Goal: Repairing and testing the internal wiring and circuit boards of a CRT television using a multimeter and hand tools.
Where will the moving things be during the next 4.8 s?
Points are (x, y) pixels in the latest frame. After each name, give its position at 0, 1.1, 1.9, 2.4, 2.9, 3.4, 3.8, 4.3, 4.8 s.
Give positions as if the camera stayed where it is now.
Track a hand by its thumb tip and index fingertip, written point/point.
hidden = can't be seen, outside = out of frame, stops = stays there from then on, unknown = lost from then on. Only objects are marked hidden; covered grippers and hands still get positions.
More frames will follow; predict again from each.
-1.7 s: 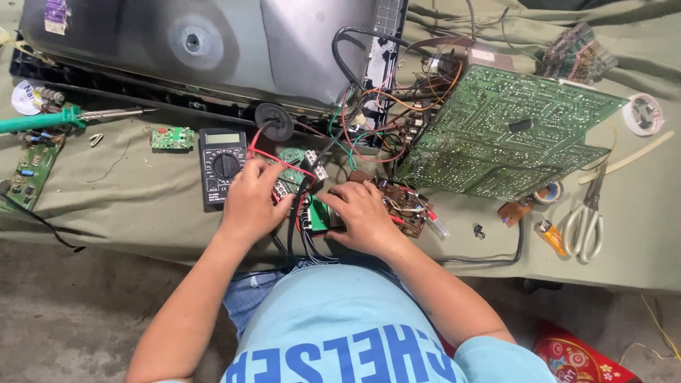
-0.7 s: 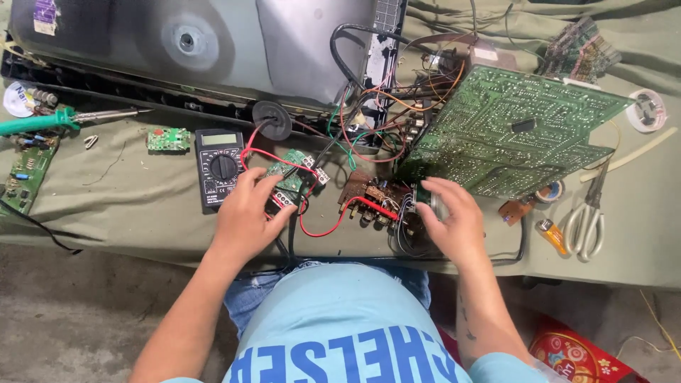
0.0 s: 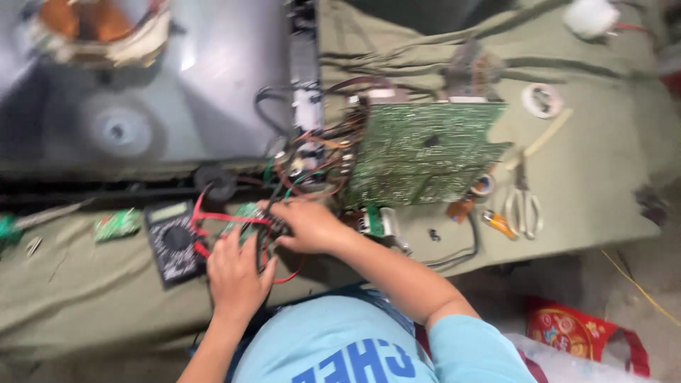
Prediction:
green circuit board with white terminal blocks: (255, 223) (265, 225) (260, 243) (261, 243) (275, 247) (326, 216) (386, 213) (357, 227) (362, 205)
left hand: (273, 258)/(253, 237) (254, 243)/(255, 238) (253, 245)/(255, 237) (255, 247)/(253, 239) (256, 248)/(254, 238) (254, 255)/(242, 241) (272, 274)/(264, 266) (310, 231)/(308, 210) (290, 250)/(298, 247)
right hand: (277, 242)/(262, 204) (292, 229)/(288, 200) (278, 285)/(272, 258) (267, 235)/(263, 213) (286, 236)/(283, 220) (350, 206)/(352, 195) (416, 200)/(422, 196) (377, 219)/(388, 215) (386, 198)/(394, 198)

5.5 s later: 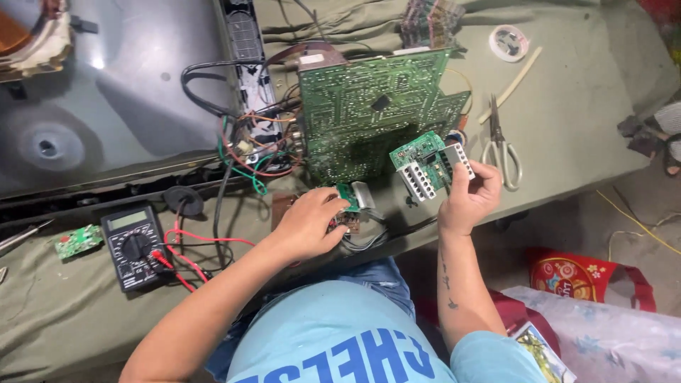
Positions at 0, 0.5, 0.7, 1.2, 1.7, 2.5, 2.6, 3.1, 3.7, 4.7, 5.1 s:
green circuit board with white terminal blocks: (429, 166) (450, 171) (440, 168) (389, 193) (381, 198) (378, 202) stops
small green board with metal heatsink: (353, 197) hidden hidden hidden hidden (290, 220) (292, 219) (283, 235) hidden (268, 221) (266, 221)
brown circuit board with knobs: (293, 209) (293, 209) (293, 209) (293, 210) (325, 213) (325, 213) (325, 213) (327, 212) (331, 214) (322, 219) (326, 219)
clear and red tester screwdriver: hidden hidden hidden hidden hidden (257, 178) (259, 177) (280, 189) (283, 182) (278, 190) (277, 192)
red multimeter probe with lead: (310, 216) (310, 216) (310, 216) (297, 211) (317, 216) (317, 216) (317, 216) (317, 212) (324, 218) hidden hidden
left hand: (343, 230)/(347, 205) (366, 214)/(371, 206) (366, 215)/(367, 210) (363, 219)/(358, 213) (291, 222)/(300, 209) (279, 204)/(292, 192) (284, 200)/(293, 193) (282, 213)/(289, 193) (304, 234)/(314, 209) (320, 227)/(324, 216) (322, 239)/(330, 209)
right hand: (459, 162)/(469, 166) (482, 166)/(491, 169) (470, 165)/(478, 167) (413, 183)/(421, 182) (404, 186)/(412, 185) (399, 196)/(408, 196) (398, 196)/(407, 196) (394, 200)/(401, 200) stops

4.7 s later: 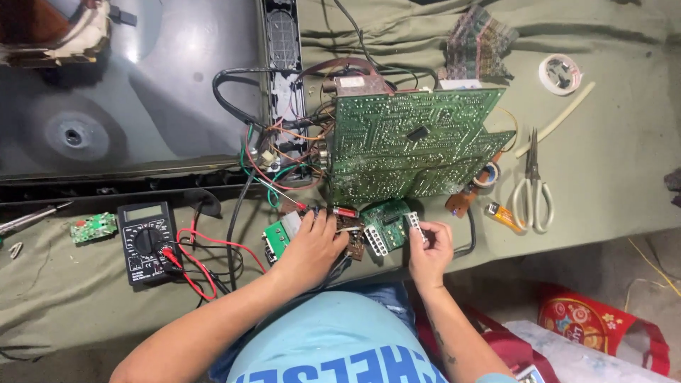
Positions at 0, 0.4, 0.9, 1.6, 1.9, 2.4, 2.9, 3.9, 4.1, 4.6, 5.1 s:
green circuit board with white terminal blocks: (390, 228) (390, 228) (390, 228) (389, 232) (388, 233) (384, 233) (384, 232) (381, 234) (380, 233) (373, 234) (375, 231)
small green board with metal heatsink: (281, 234) (278, 232) (273, 235) hidden hidden hidden hidden hidden hidden (251, 264) (251, 264)
brown circuit board with knobs: (335, 239) (339, 237) (341, 238) (339, 235) (316, 235) (298, 231) (297, 231) (288, 230) stops
clear and red tester screwdriver: (295, 203) (294, 202) (289, 202) (271, 210) (252, 217) hidden hidden (291, 236) (286, 244) (240, 243) (224, 230)
red multimeter probe with lead: hidden hidden hidden (331, 244) (311, 241) (295, 237) (294, 235) (283, 236) stops
left hand: (332, 247)/(338, 237) (332, 258)/(345, 229) (330, 259)/(341, 226) (324, 260)/(329, 221) (300, 256)/(300, 227) (299, 252)/(291, 222) (275, 235)/(279, 225) (279, 246)/(288, 242) (264, 238)/(269, 234) (215, 236)/(205, 234) (188, 218)/(177, 215)
right hand: (414, 228)/(419, 227) (411, 228)/(420, 226) (407, 229)/(419, 229) (412, 234)/(416, 235) (407, 235)/(411, 237) (409, 236)/(411, 237) (402, 233)/(406, 232) (392, 235)/(395, 227) (393, 235)/(395, 231) (391, 226)/(393, 229) (395, 220)/(395, 223)

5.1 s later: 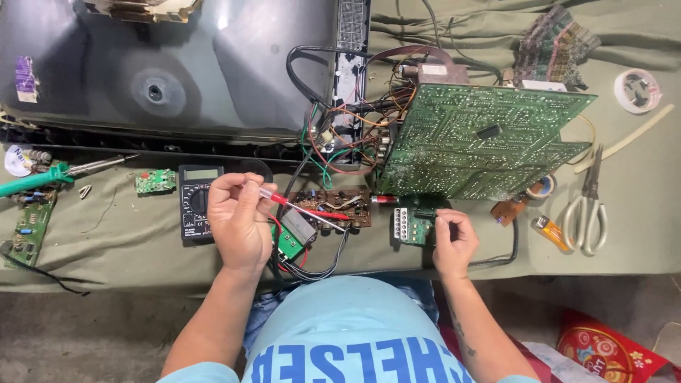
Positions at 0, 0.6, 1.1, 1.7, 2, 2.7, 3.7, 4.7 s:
clear and red tester screwdriver: (281, 200) (276, 193) (280, 196) (276, 195) (280, 199) (311, 217) hidden hidden
left hand: (251, 183)/(241, 179) (261, 181)/(253, 180) (271, 183)/(268, 180) (267, 184)/(248, 159) (276, 189)/(269, 170) (302, 213)/(306, 195) (316, 197)/(317, 185) (309, 202)/(310, 192)

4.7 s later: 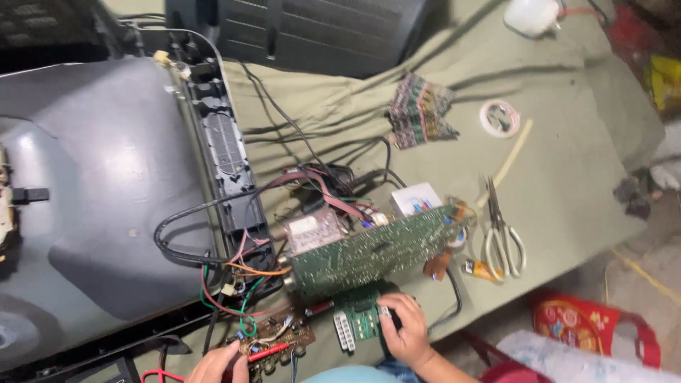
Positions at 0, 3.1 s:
left hand: (241, 353)/(239, 340) (257, 372)/(253, 356)

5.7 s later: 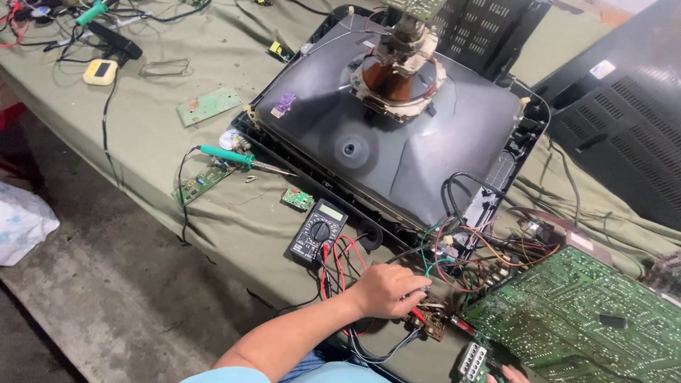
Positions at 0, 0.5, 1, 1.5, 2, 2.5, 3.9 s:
green circuit board with white terminal blocks: hidden hidden (479, 369) outside (472, 369) (464, 365) (462, 364)
clear and red tester screwdriver: hidden hidden hidden (420, 290) (397, 270) (395, 263) (403, 276)
left hand: (424, 292)/(429, 284) (424, 293)/(429, 284) (422, 297)/(426, 284) (425, 295)/(431, 282) (395, 269)/(402, 258) (392, 263)/(401, 254) (400, 275)/(409, 272)

